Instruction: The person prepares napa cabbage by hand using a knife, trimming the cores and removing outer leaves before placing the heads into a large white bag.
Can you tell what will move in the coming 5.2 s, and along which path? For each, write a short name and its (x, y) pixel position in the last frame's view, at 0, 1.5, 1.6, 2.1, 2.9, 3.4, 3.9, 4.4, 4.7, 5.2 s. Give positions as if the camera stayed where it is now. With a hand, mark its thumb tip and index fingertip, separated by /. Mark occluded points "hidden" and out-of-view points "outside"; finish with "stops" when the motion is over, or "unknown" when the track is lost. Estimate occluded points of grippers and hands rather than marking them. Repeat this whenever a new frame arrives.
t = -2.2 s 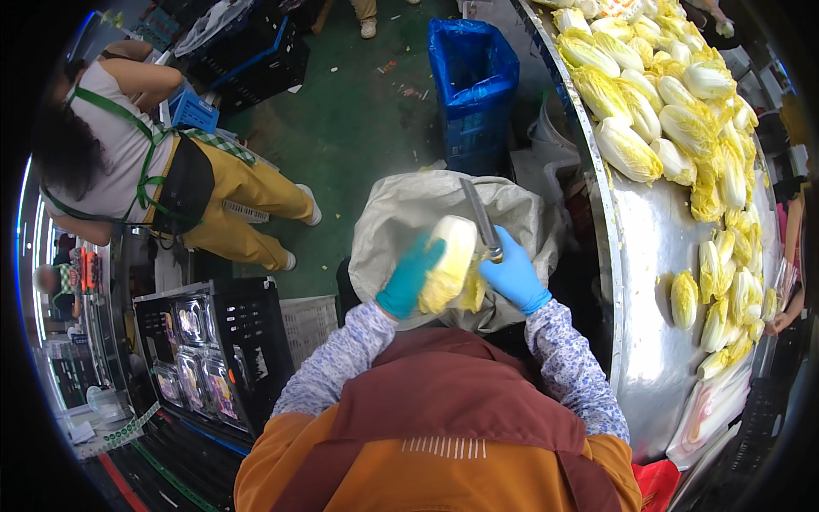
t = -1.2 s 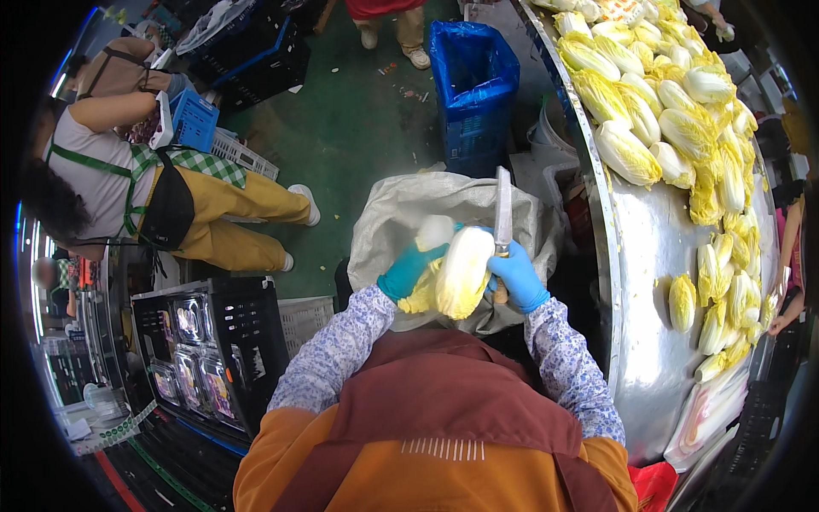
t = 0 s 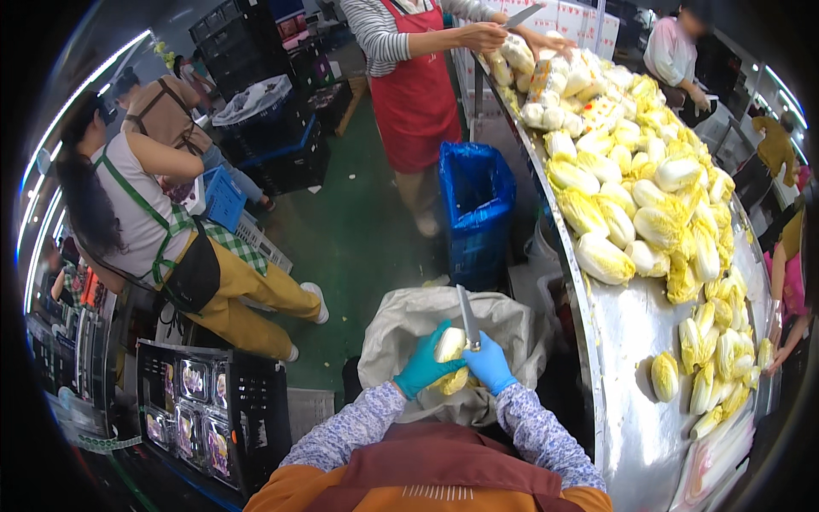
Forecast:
kitchen knife: (468, 320) (459, 328) (463, 328) (474, 320) (449, 346) (445, 327) (470, 318) (457, 353) (442, 358) (456, 357)
pale yellow napa cabbage: (450, 358) (452, 366) (445, 365) (429, 357) (434, 376) (440, 363) (421, 357) (432, 372) (427, 378) (426, 380)
left hand: (461, 360)/(449, 325) (455, 357)/(461, 338) (450, 358)/(459, 341) (432, 344)/(443, 343) (440, 370)/(450, 360) (454, 358)/(455, 346) (414, 333)/(451, 342) (436, 363)/(456, 363) (429, 367)/(456, 373) (434, 383)/(453, 376)
right hand: (465, 352)/(467, 335) (455, 361)/(460, 329) (463, 358)/(462, 334) (469, 345)/(480, 322) (457, 369)/(455, 343) (460, 354)/(461, 333) (474, 341)/(482, 327) (471, 362)/(469, 346) (467, 368)/(466, 343) (476, 368)/(478, 354)

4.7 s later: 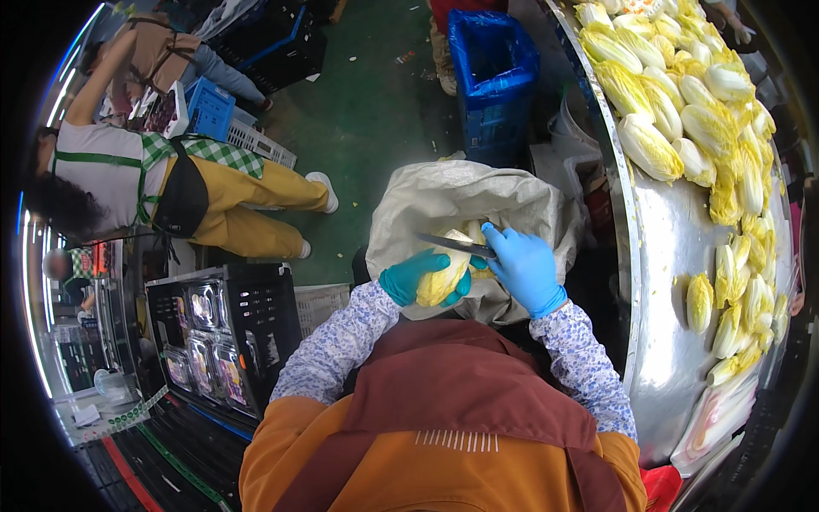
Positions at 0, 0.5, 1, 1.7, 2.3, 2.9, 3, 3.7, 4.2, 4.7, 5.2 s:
kitchen knife: (461, 246) (476, 243) (494, 213) (494, 196) (499, 247) (532, 248) (547, 248) (767, 200) (741, 215) (494, 224) (467, 227)
pale yellow napa cabbage: (443, 269) (443, 271) (449, 234) (448, 241) (490, 283) (508, 273) (514, 275) (790, 291) hidden hidden hidden
pale yellow napa cabbage: (751, 184) (751, 184) (751, 184) (751, 184) (751, 184) (751, 184) (751, 184) (751, 184) (702, 186) (474, 275) (469, 272)
left hand: (445, 258)/(477, 265) (451, 280)/(474, 268) (432, 216)/(467, 218) (452, 224)/(462, 219) (502, 300)/(516, 264) (499, 244)/(530, 234) (503, 247)/(536, 238) (489, 239)/(509, 243) (530, 244)/(526, 182) (480, 286)/(494, 252) (468, 263)/(477, 240)
right hand: (490, 258)/(489, 228) (498, 258)/(502, 241) (502, 239)/(508, 240) (478, 233)/(489, 220) (525, 271)/(525, 267) (514, 295)/(522, 268) (528, 297)/(529, 274) (751, 191)/(750, 200) (717, 235)/(727, 212) (483, 269)/(489, 212) (479, 266)/(486, 219)

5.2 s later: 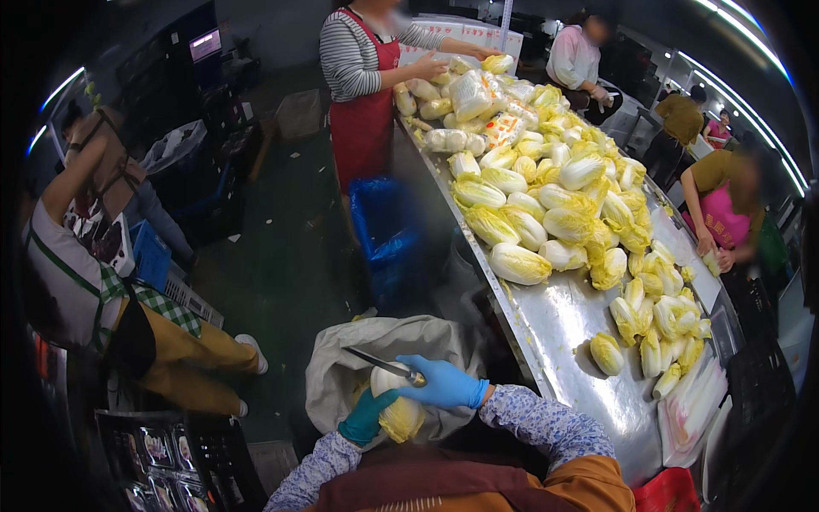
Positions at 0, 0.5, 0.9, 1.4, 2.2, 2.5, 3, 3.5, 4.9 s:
kitchen knife: (386, 366) (390, 368) (407, 363) (413, 329) (385, 401) (400, 398) (385, 397) (387, 400) (398, 360)
pale yellow napa cabbage: (397, 401) (394, 401) (393, 397) (361, 391) (371, 411) (375, 417) (378, 408) (376, 408) (387, 409)
left hand: (394, 394)/(398, 377) (391, 393)/(398, 379) (385, 387)/(400, 378) (359, 385)/(363, 374) (383, 421)/(385, 390) (384, 427)/(388, 397) (386, 417)/(388, 389) (387, 420)/(389, 389) (365, 384)/(396, 385)
right hand: (402, 392)/(400, 358) (404, 389)/(402, 354) (410, 385)/(404, 353) (424, 350)/(428, 323) (414, 404)/(414, 394) (425, 403)/(427, 395) (417, 402)/(420, 396) (417, 411)/(424, 402) (399, 393)/(400, 377)

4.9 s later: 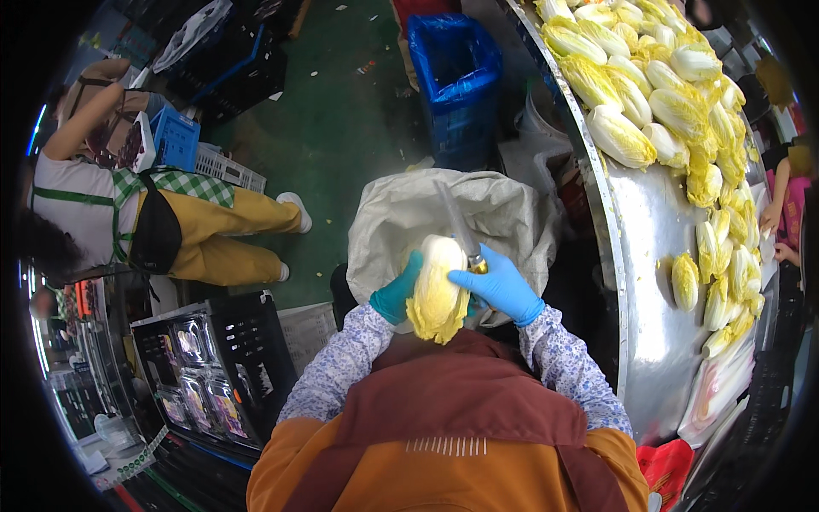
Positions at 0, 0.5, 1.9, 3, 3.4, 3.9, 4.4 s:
kitchen knife: (461, 228) (478, 208) (452, 223) (455, 210) (446, 226) (446, 231) (450, 222)
pale yellow napa cabbage: (439, 289) (451, 272) (441, 259) (425, 258) (432, 268) (438, 261) (440, 270)
left hand: (416, 257)/(453, 259) (432, 259)/(442, 244) (453, 259)/(439, 217) (429, 249)/(432, 237) (413, 240)/(440, 240) (443, 258)/(433, 229) (443, 273)/(437, 231)
right hand: (457, 273)/(459, 249) (472, 243)/(473, 223) (463, 264)/(462, 216) (465, 249)/(466, 210) (444, 270)/(450, 234) (455, 269)/(458, 218) (462, 268)/(455, 229)

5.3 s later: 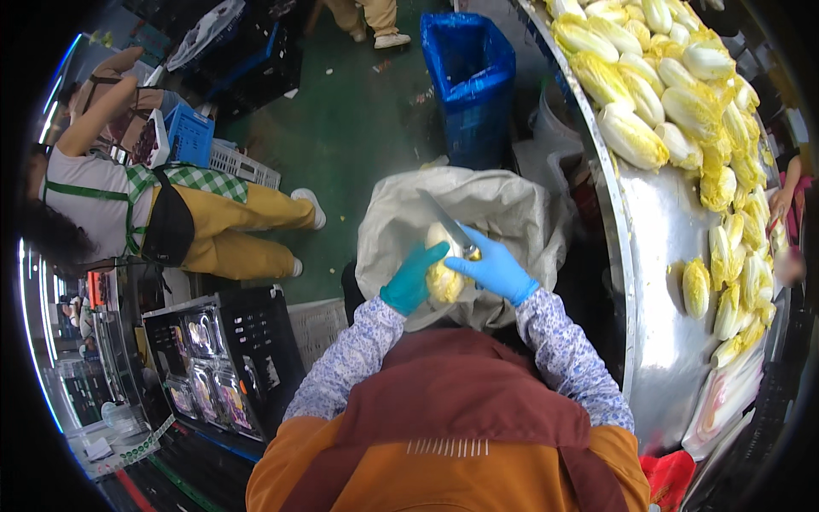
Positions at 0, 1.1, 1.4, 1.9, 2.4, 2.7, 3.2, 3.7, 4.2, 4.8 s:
kitchen knife: (450, 225) (469, 243) (475, 238) (478, 216) (481, 218) (485, 209) (483, 210) (468, 219) (456, 214) (495, 243)
pale yellow napa cabbage: (443, 264) (444, 238) (447, 235) (467, 243) (465, 246) (467, 246) (473, 247) (468, 257) (455, 246) (457, 250)
left hand: (439, 249)/(450, 242) (430, 218)/(430, 209) (427, 214)/(433, 206) (451, 229)/(470, 223) (464, 241)/(462, 217) (463, 241)/(458, 214) (452, 233)/(465, 219) (468, 258)/(463, 224) (461, 239)/(457, 223) (465, 271)/(453, 235)
right hand: (449, 264)/(459, 230) (461, 258)/(468, 240) (467, 254)/(477, 246) (469, 253)/(470, 248) (474, 253)/(478, 230) (482, 247)/(483, 225) (474, 255)/(481, 221) (481, 258)/(476, 215) (471, 247)/(472, 211) (476, 253)/(477, 220)

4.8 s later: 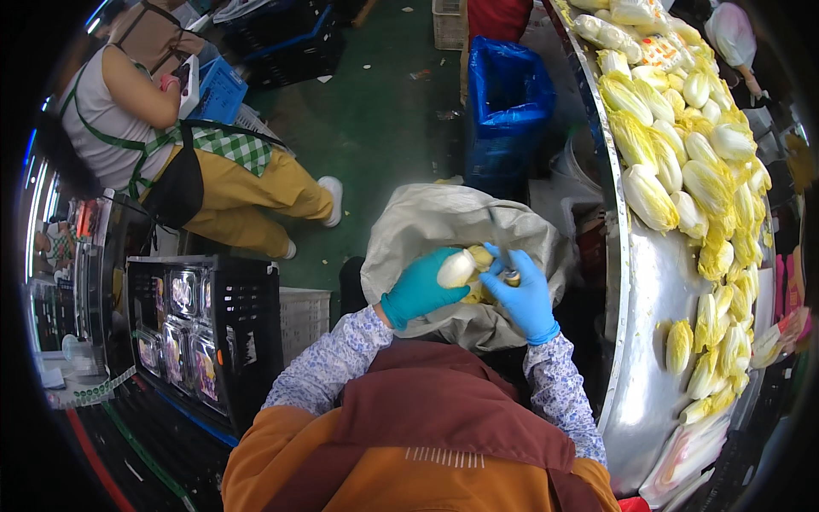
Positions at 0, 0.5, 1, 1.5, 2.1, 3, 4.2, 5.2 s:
kitchen knife: (504, 271) (497, 231) (492, 239) (514, 233) (598, 233) (749, 261) (481, 267) (448, 304)
pale yellow napa cabbage: (458, 269) (448, 281) (452, 285) (471, 263) (492, 238) (760, 323) hidden hidden
leafy yellow napa cabbage: (715, 259) (715, 259) (715, 259) (715, 259) (715, 259) (715, 259) (436, 304) (433, 307)
left hand: (470, 292)/(465, 254) (465, 288)/(468, 264) (452, 282)/(470, 260) (458, 248)/(491, 243) (479, 209)/(513, 221) (442, 343)/(451, 338) (435, 287)/(458, 289) (439, 329)/(454, 290)
right hand: (484, 277)/(491, 246) (495, 264)/(498, 249) (503, 266)/(506, 249) (495, 276)/(501, 255) (559, 260)/(547, 255) (736, 268)/(728, 277) (478, 299)/(481, 268) (484, 323)/(487, 309)

